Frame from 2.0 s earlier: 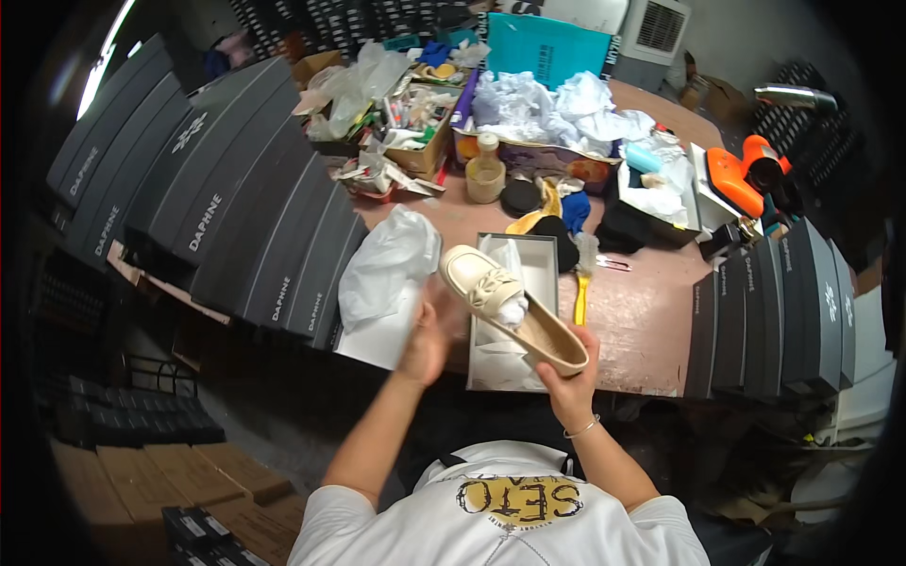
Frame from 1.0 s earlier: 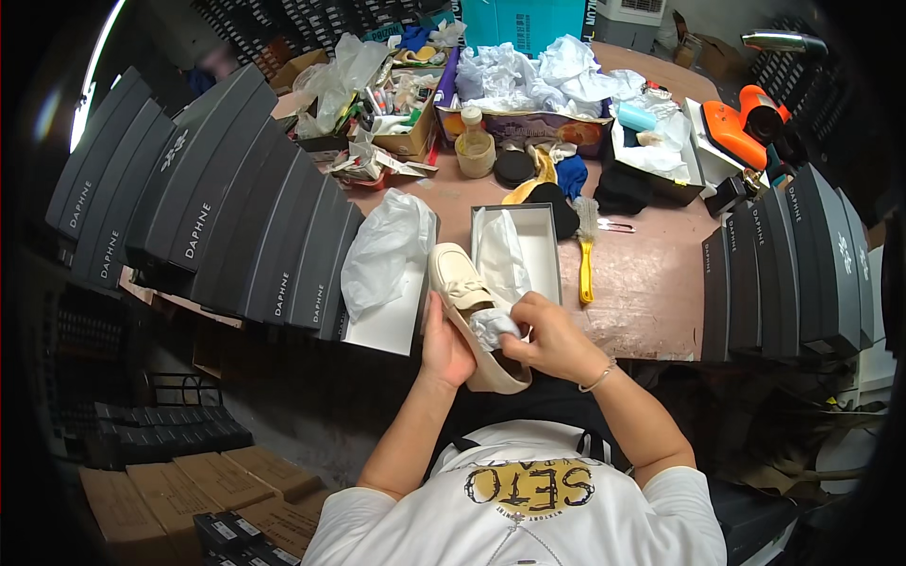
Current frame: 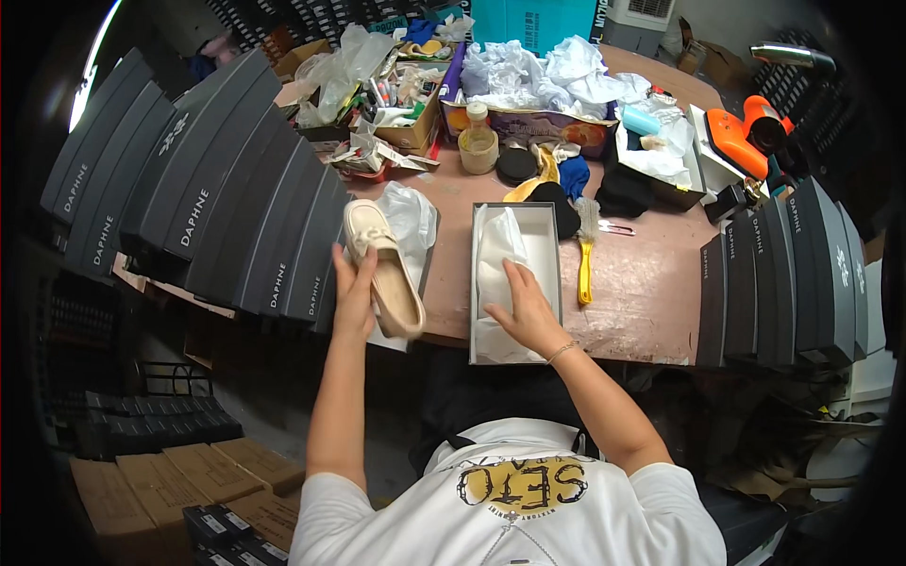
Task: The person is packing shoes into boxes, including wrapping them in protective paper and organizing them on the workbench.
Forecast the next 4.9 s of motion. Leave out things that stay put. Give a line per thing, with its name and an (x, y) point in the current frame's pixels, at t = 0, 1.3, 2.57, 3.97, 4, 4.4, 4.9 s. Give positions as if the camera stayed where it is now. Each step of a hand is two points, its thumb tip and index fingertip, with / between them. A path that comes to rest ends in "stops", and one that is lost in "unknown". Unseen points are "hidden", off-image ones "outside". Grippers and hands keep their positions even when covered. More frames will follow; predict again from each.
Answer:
cream heeled loafer: (384, 269) (392, 253) stops
cream heeled loafer: hidden (435, 394) (589, 294) (534, 335) (534, 336) (528, 330) (536, 263)
white translucent shoe bag: (503, 276) (451, 383) (532, 281) (510, 298) stops
left hand: (367, 248)/(357, 239) (378, 347)/(404, 355) (546, 305)/(553, 287) (532, 328)/(525, 301) (536, 330)/(529, 303) (535, 346)/(525, 311) (519, 303)/(495, 256)
right hand: (489, 306)/(510, 256) (448, 415)/(435, 384) (611, 329)/(612, 295) (533, 327)/(545, 276) (531, 331)/(546, 268) (535, 299)/(539, 248) (513, 334)/(540, 270)

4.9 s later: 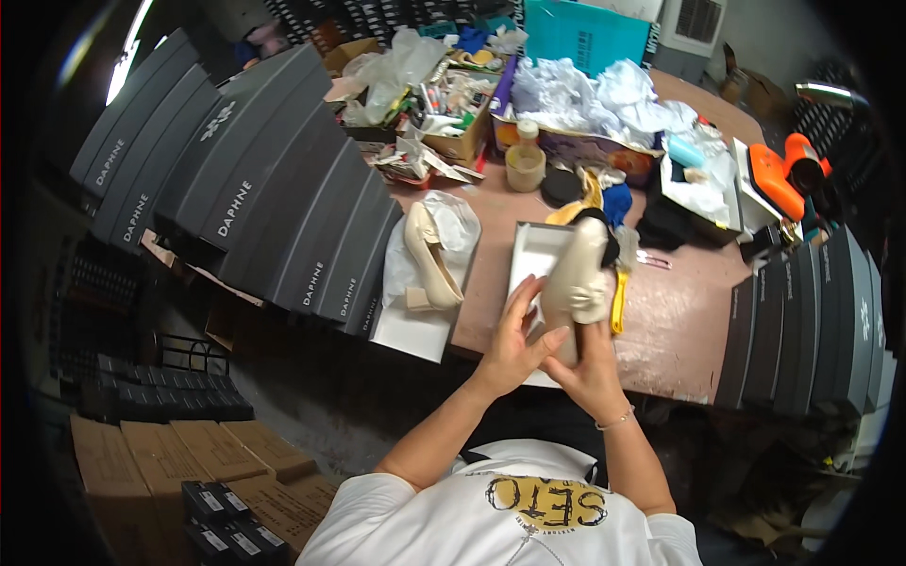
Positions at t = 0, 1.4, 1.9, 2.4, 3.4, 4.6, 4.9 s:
cream heeled loafer: (430, 259) (459, 325) (481, 355) (524, 386) (527, 365) (522, 354) (523, 353)
cream heeled loafer: (575, 290) (539, 291) (595, 314) (591, 386) (535, 282) stops
yellow cleaning sponge: (566, 212) (566, 212) (566, 212) (566, 212) (566, 212) (551, 132) (530, 131)
left hand: (554, 330)/(535, 279) (453, 341)/(490, 327) (465, 347)/(505, 367) (516, 387)/(545, 412) (518, 323)/(554, 322) (502, 311)/(540, 314) (504, 314)/(545, 321)
right hand: (544, 359)/(578, 299) (542, 311)/(556, 275) (600, 331)/(580, 326) (597, 382)/(563, 402) (597, 226)/(592, 213) (561, 143)/(548, 122) (527, 145)/(523, 123)

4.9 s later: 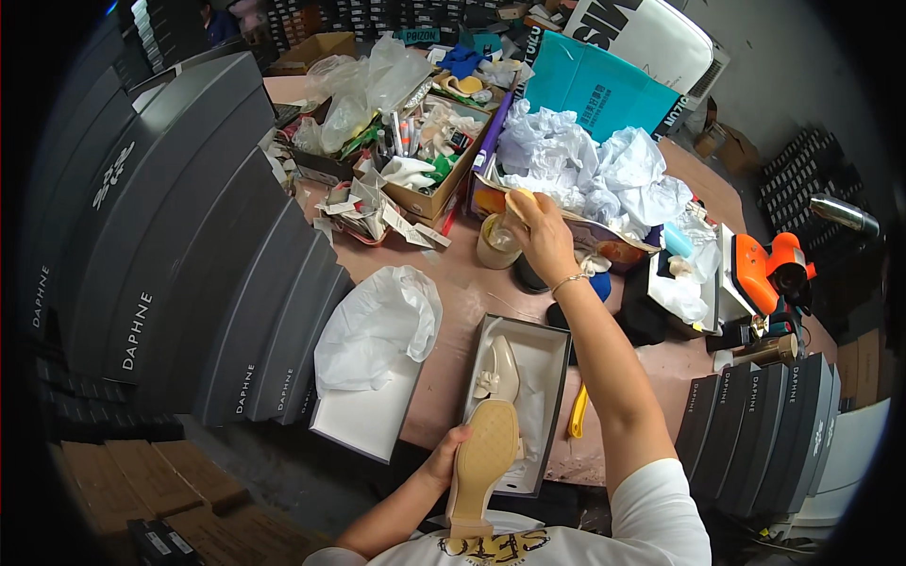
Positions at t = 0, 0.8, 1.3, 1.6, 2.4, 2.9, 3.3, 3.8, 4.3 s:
cream heeled loafer: (483, 464) (478, 471) (475, 491) (469, 499) (462, 499) (458, 498) (460, 504) (379, 367) (420, 282)
cream heeled loafer: (501, 372) (501, 372) (501, 372) (501, 372) (501, 372) (501, 372) (501, 372) (501, 372) (497, 392)
yellow cleaning sponge: (521, 207) (530, 214) (492, 478) (499, 466) (498, 416) (558, 460) (494, 470) (550, 434) (572, 443)
left hand: (466, 425)/(506, 425) (441, 423)/(500, 419) (456, 456)/(492, 434) (457, 473)/(498, 460) (447, 485)/(490, 459) (425, 484)/(471, 443) (444, 479)/(492, 456) (416, 367)/(385, 313) (503, 399)/(498, 358)
right hand: (514, 222)/(516, 195) (527, 218)/(536, 194) (496, 493)/(490, 490) (500, 489)/(509, 481) (501, 438)/(506, 433) (554, 471)/(552, 464) (493, 526)/(495, 523) (545, 441)/(545, 429) (595, 440)/(580, 436)

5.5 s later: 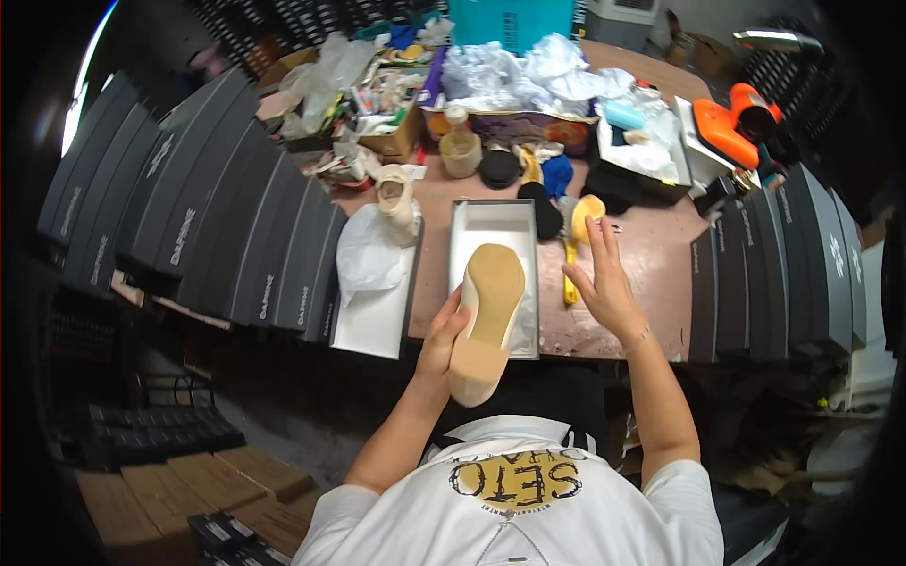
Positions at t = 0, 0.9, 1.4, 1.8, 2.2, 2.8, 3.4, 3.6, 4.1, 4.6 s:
cream heeled loafer: (396, 200) (396, 200) (392, 194) (470, 293) (479, 301) (510, 266) (539, 275) (550, 282) (438, 327) (493, 263)
cream heeled loafer: (486, 323) (523, 284) (547, 285) (537, 291) (542, 305) (638, 267) stops
white translucent shoe bag: (372, 250) (372, 250) (372, 250) (372, 250) (372, 250) (372, 250) (372, 250) (371, 237) (375, 299) (494, 262)
left hand: (471, 308)/(481, 279) (405, 240)/(377, 227) (390, 210)/(379, 200) (427, 336)/(469, 313) (444, 344)/(483, 324) (504, 345)/(457, 292) (461, 262)/(437, 227) (407, 217)/(384, 208) (397, 317)/(401, 300) (506, 369)/(531, 354)
right hand: (570, 261)/(594, 214) (527, 331)/(530, 310) (558, 317)/(558, 297) (563, 316)/(544, 293) (565, 327)/(546, 309) (528, 322)/(540, 268) (548, 340)/(551, 297) (577, 335)/(551, 312) (460, 313)/(433, 319) (493, 321)/(489, 295)

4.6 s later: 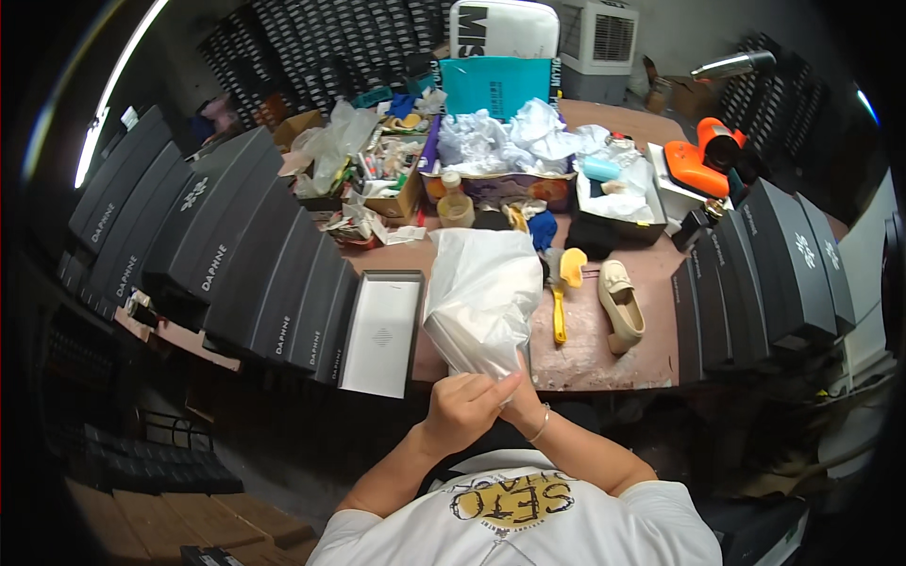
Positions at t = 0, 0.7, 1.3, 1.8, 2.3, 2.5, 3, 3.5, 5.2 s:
cream heeled loafer: (484, 308) (536, 301) (660, 306) (651, 322) stops
cream heeled loafer: (620, 304) (620, 304) (620, 304) (620, 304) (621, 297) (618, 306) (546, 385) (508, 376) (505, 314)
white translucent shoe bag: (483, 300) (543, 311) (660, 312) (647, 334) stops
white translucent shoe bag: hidden hidden (492, 333) (500, 383) (463, 274) (496, 299) (494, 296) (457, 289) (508, 331)
left hand: (499, 394)/(519, 376) (571, 451)/(598, 433) (489, 332)/(489, 320) (447, 348)/(440, 336) (427, 281)/(429, 270) (465, 299)/(469, 279) (437, 303)/(439, 304) (423, 333)/(424, 309) (540, 451)/(553, 425)
right hand: (486, 357)/(482, 336) (536, 352)/(527, 329) (644, 379)/(650, 353) (516, 370)/(509, 364) (595, 328)/(611, 310) (608, 320)/(618, 308) (554, 416)/(546, 378) (514, 396)/(504, 371) (516, 356)/(505, 337)

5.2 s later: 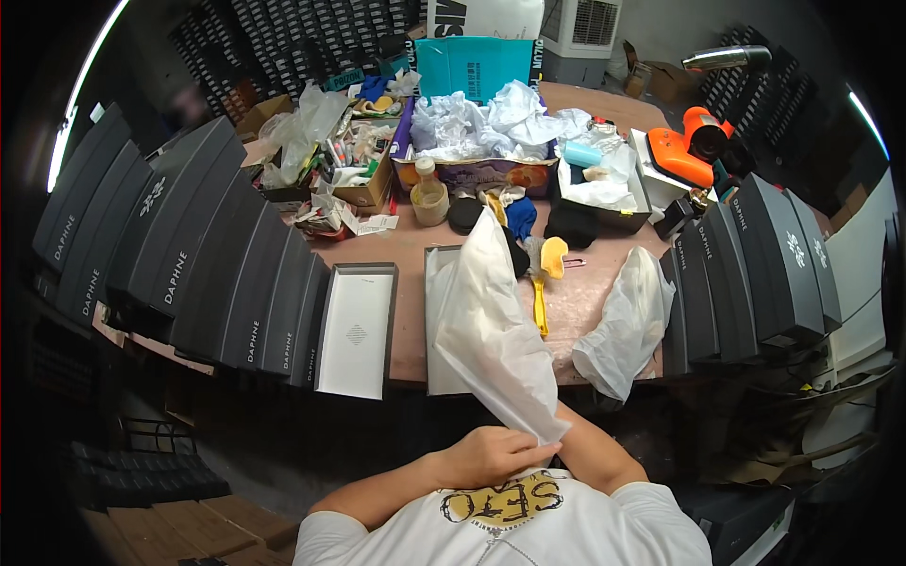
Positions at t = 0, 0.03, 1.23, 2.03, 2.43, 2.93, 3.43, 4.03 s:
cream heeled loafer: (488, 308) (489, 305) (485, 408) (441, 299) (454, 311) (460, 319) (453, 327) (453, 327)
white translucent shoe bag: (626, 324) (626, 324) (626, 324) (626, 324) (626, 324) (626, 324) (626, 324) (653, 316)
white translucent shoe bag: (493, 328) (496, 324) (480, 412) (440, 307) (457, 312) (463, 321) (456, 328) (456, 328)
left hand: (527, 451)/(541, 426) (521, 455)/(531, 423) (410, 349)/(420, 325) (406, 248)/(406, 243) (448, 345)/(449, 338) (460, 342)/(459, 339) (522, 338)/(526, 325) (569, 306)/(583, 326)
right hand: (501, 352)/(488, 331) (500, 354)/(486, 332) (492, 420)/(461, 408) (438, 344)/(450, 326) (440, 370)/(458, 336) (482, 371)/(490, 333) (600, 332)/(597, 299) (670, 294)/(661, 291)

